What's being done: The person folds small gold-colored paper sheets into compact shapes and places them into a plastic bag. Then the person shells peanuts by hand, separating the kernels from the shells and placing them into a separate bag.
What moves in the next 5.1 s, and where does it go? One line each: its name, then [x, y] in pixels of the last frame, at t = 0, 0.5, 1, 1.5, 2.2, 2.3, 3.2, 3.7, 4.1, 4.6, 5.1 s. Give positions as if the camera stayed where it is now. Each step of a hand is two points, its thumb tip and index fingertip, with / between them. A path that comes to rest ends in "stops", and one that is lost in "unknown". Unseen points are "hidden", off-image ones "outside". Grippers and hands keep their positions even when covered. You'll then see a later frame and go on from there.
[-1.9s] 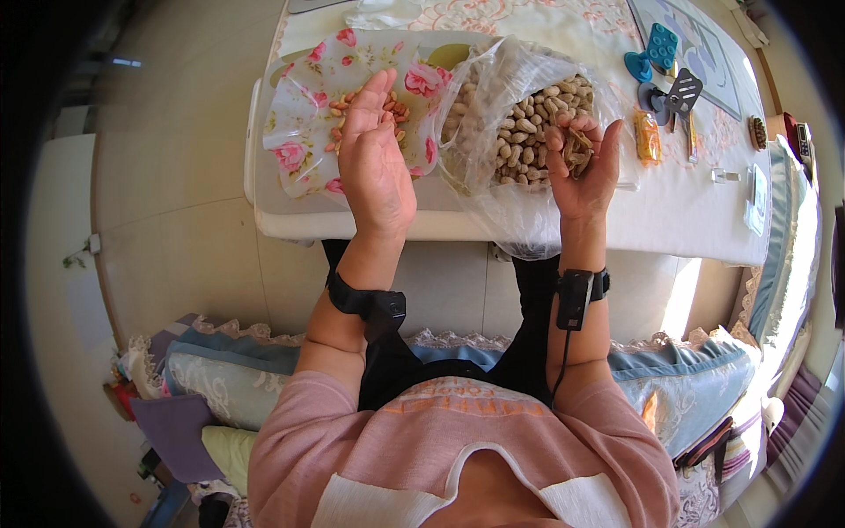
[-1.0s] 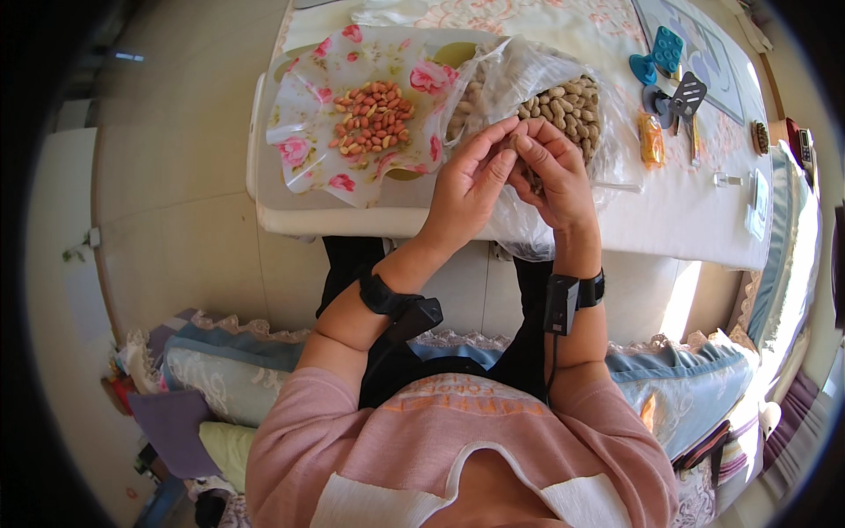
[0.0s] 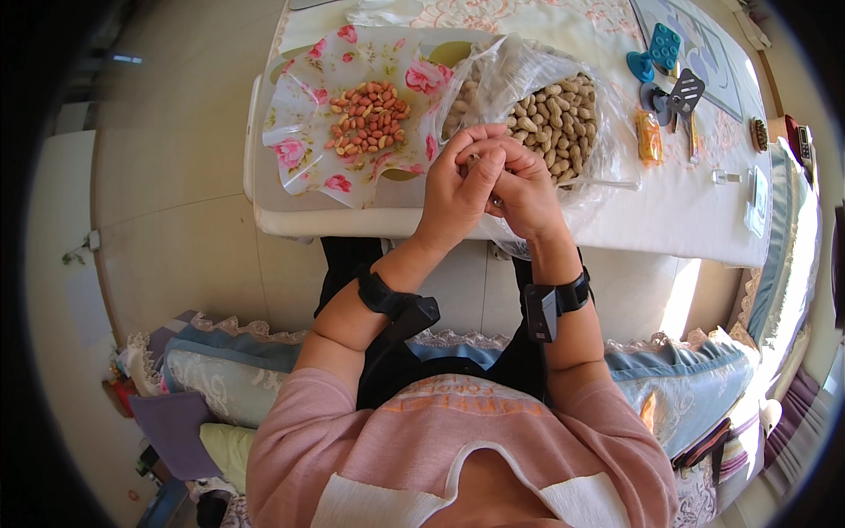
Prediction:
handful of empty peanut shells: [496, 201] [494, 192] [491, 191] hidden hidden hidden [530, 170] [491, 200] [497, 187] [495, 175] [508, 173]
peanut pod: hidden hidden hidden hidden hidden hidden [510, 140] [469, 161] [472, 158] [475, 155] [478, 152]
left hand: [495, 148]/[502, 129] [476, 153]/[507, 138] [472, 158]/[509, 138] [475, 159]/[492, 118] [402, 125]/[389, 76] [424, 134]/[423, 91] [500, 161]/[485, 140] [498, 155]/[493, 123] [482, 148]/[498, 125] [462, 158]/[497, 133] [468, 163]/[490, 121]
right hand: [475, 160]/[465, 159] [478, 148]/[471, 144] [479, 149]/[473, 154] [482, 143]/[487, 130] [536, 124]/[541, 108] [531, 134]/[536, 116] [518, 133]/[507, 128] [473, 157]/[463, 156] [481, 151]/[469, 154] [465, 153]/[461, 157] [483, 143]/[492, 141]

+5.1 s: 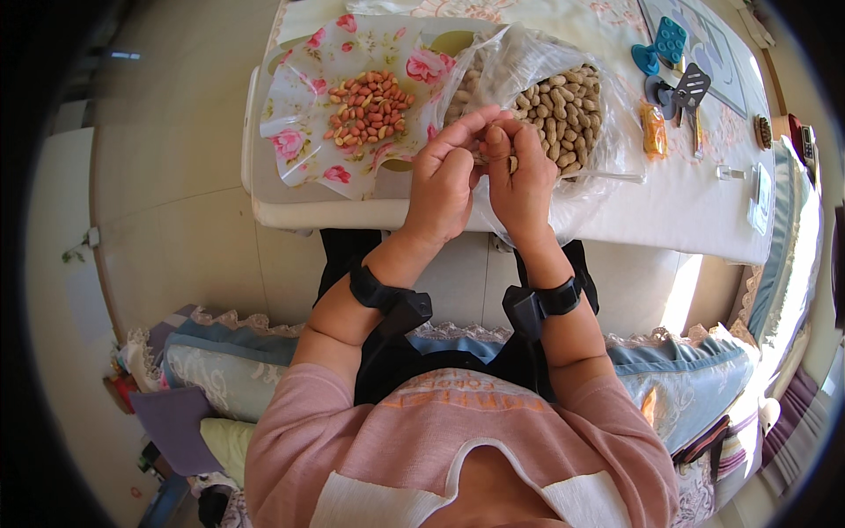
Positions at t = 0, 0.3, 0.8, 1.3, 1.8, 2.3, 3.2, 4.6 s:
handful of empty peanut shells: [511, 164] [516, 159] [541, 148] [536, 144] [517, 150] [544, 167] [504, 193] [522, 166]
peanut pod: hidden hidden hidden hidden [510, 138] [507, 132] [474, 153] [489, 140]
left hand: [470, 153]/[493, 110] [479, 161]/[491, 110] [447, 145]/[439, 81] [417, 132]/[406, 79] [457, 145]/[468, 110] [503, 148]/[500, 135] [500, 147]/[510, 135] [467, 150]/[494, 107]
right hand: [485, 133]/[495, 131] [488, 127]/[500, 120] [556, 114]/[542, 115] [514, 135]/[522, 125] [500, 141]/[505, 129] [515, 135]/[513, 126] [482, 153]/[468, 153] [498, 124]/[491, 122]

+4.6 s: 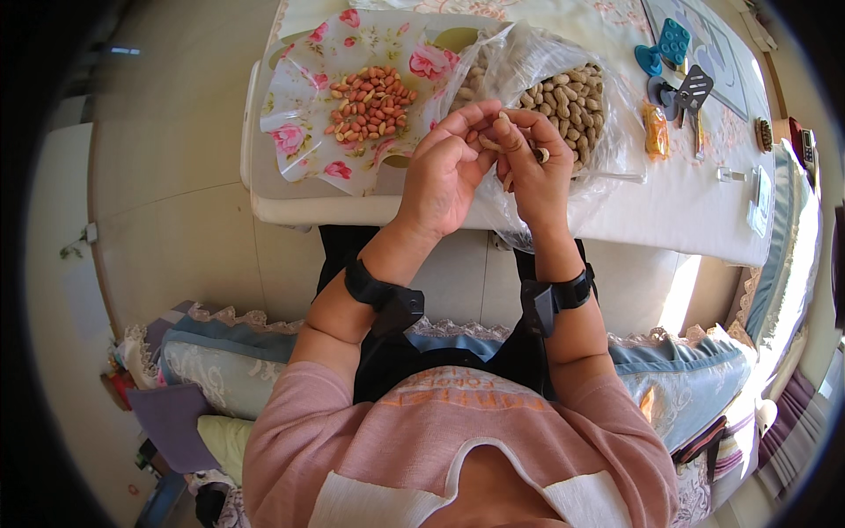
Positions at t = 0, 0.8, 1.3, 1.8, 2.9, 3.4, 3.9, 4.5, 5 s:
handful of empty peanut shells: [526, 164] [531, 153] [551, 146] [496, 169] [195, 165] hidden hidden hidden hidden
left hand: [471, 147]/[498, 104] [466, 144]/[493, 109] [402, 111]/[405, 61] [445, 124]/[489, 101] [177, 161]/[172, 137] [190, 148]/[199, 129] [510, 178]/[519, 141] [504, 135]/[520, 115] [512, 139]/[521, 111]
right hand: [501, 122]/[495, 119] [495, 136]/[499, 115] [569, 109]/[540, 95] [500, 162]/[493, 110] [643, 133]/[600, 106] [552, 112]/[556, 100] [520, 121]/[528, 103] [513, 135]/[499, 125] [503, 143]/[487, 141]

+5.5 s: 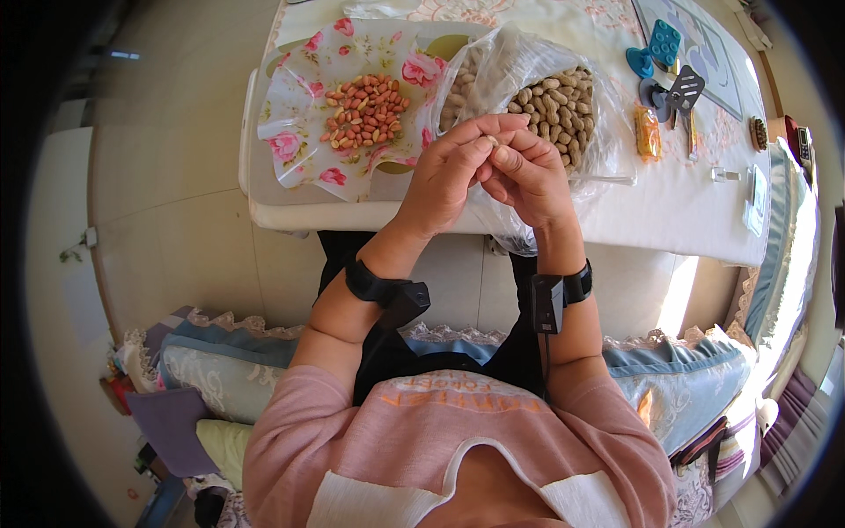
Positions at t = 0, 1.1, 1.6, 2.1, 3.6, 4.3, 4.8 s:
peanut pod: [491, 143] [525, 131] hidden hidden hidden hidden hidden
peanut pod: hidden hidden hidden [512, 118] hidden [486, 135] [501, 132]
left hand: [492, 138]/[513, 118] [471, 144]/[487, 107] [476, 150]/[493, 125] [479, 132]/[489, 114] [498, 138]/[508, 137] [485, 145]/[488, 132] [481, 165]/[508, 153]
right hand: [497, 146]/[483, 151] [534, 118]/[522, 115] [523, 130]/[523, 108] [520, 125]/[512, 133] [500, 137]/[484, 152] [492, 131]/[477, 143] [496, 132]/[505, 137]

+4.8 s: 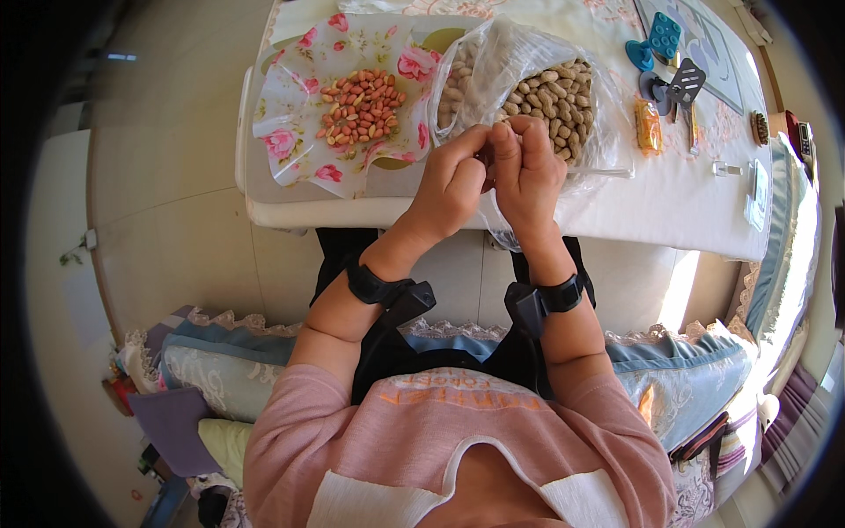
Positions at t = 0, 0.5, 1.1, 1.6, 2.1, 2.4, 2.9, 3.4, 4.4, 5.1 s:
peanut pod: [499, 125] [506, 128] [500, 141] [491, 136] [493, 132] [494, 130] [497, 126] [488, 129] [475, 127] [474, 131]
handful of empty peanut shells: hidden hidden [509, 169] [515, 169] [508, 173] [505, 172] [505, 163] [497, 170] [486, 168] [482, 165]
left hand: [478, 159]/[506, 147] [513, 155]/[511, 138] [501, 151]/[503, 134] [492, 146]/[497, 129] [492, 129]/[504, 126] [495, 140]/[500, 119] [486, 138]/[493, 113] [480, 135]/[489, 113] [474, 131]/[469, 131] [475, 132]/[469, 133]
right hand: [493, 126]/[503, 131] [520, 112]/[516, 115] [521, 112]/[504, 126] [515, 115]/[500, 130] [506, 128]/[491, 137] [502, 130]/[484, 134] [510, 113]/[485, 127] [500, 121]/[473, 131] [482, 124]/[467, 141] [481, 129]/[467, 141]

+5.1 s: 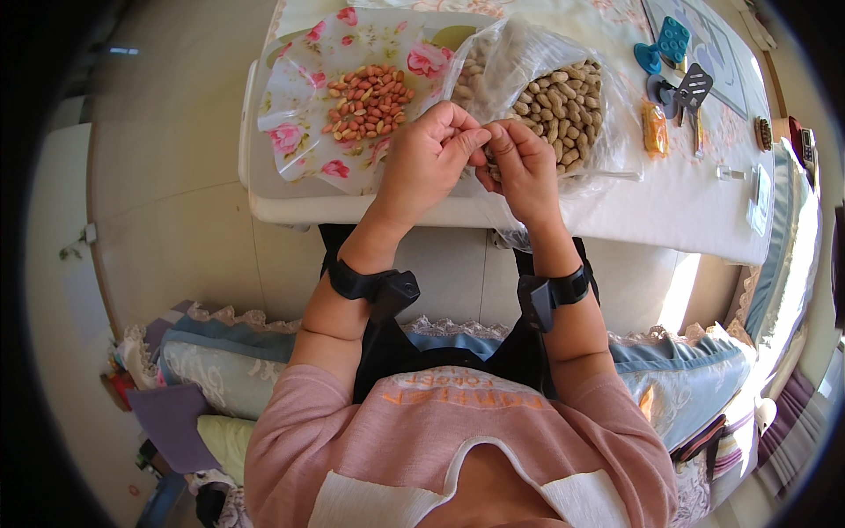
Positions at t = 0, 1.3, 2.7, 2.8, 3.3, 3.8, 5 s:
peanut pod: [485, 129] hidden [501, 124] hidden hidden hidden hidden
handful of empty peanut shells: [491, 164] [525, 174] [494, 157] [521, 158] [531, 136] [484, 156] hidden
left hand: [485, 130]/[479, 131] [503, 132]/[518, 120] [471, 137]/[489, 95] [449, 126]/[470, 83] [442, 115]/[465, 77] [447, 128]/[488, 106] [154, 190]/[160, 132]
right hand: [491, 128]/[477, 140] [511, 136]/[495, 136] [504, 118]/[499, 113] [523, 115]/[510, 112] [593, 109]/[527, 90] [603, 182]/[511, 107] [625, 120]/[589, 95]

